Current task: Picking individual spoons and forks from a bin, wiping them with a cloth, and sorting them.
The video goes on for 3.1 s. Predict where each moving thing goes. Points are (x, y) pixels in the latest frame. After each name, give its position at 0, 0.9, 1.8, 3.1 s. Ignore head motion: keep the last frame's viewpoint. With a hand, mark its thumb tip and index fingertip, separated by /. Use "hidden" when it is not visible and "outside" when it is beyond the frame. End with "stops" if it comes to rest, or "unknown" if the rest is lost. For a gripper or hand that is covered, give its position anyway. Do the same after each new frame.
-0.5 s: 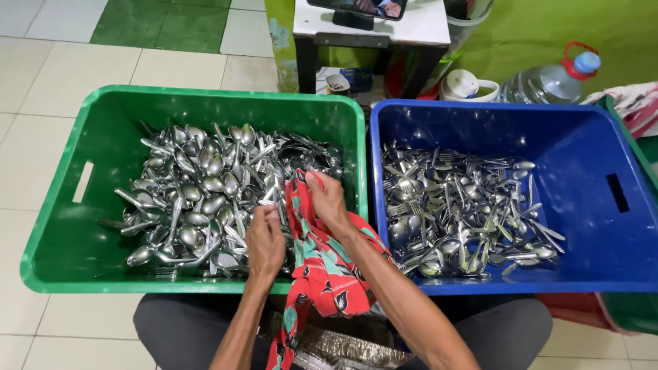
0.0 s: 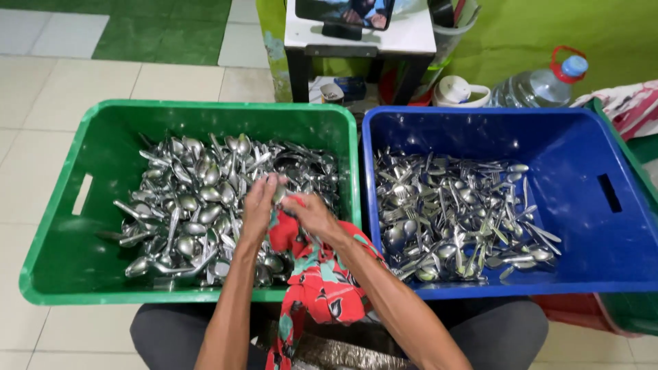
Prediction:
red floral cloth: (321, 272) (320, 280) (330, 282) (322, 273)
metal spoon: (281, 194) hidden (291, 168) hidden
left hand: (276, 177)/(281, 177) (275, 183)/(293, 183) (295, 186)/(312, 184) (268, 226)/(281, 225)
right hand: (283, 203)/(287, 213) (287, 197)/(286, 221) (299, 188)/(305, 195) (305, 183)/(302, 180)

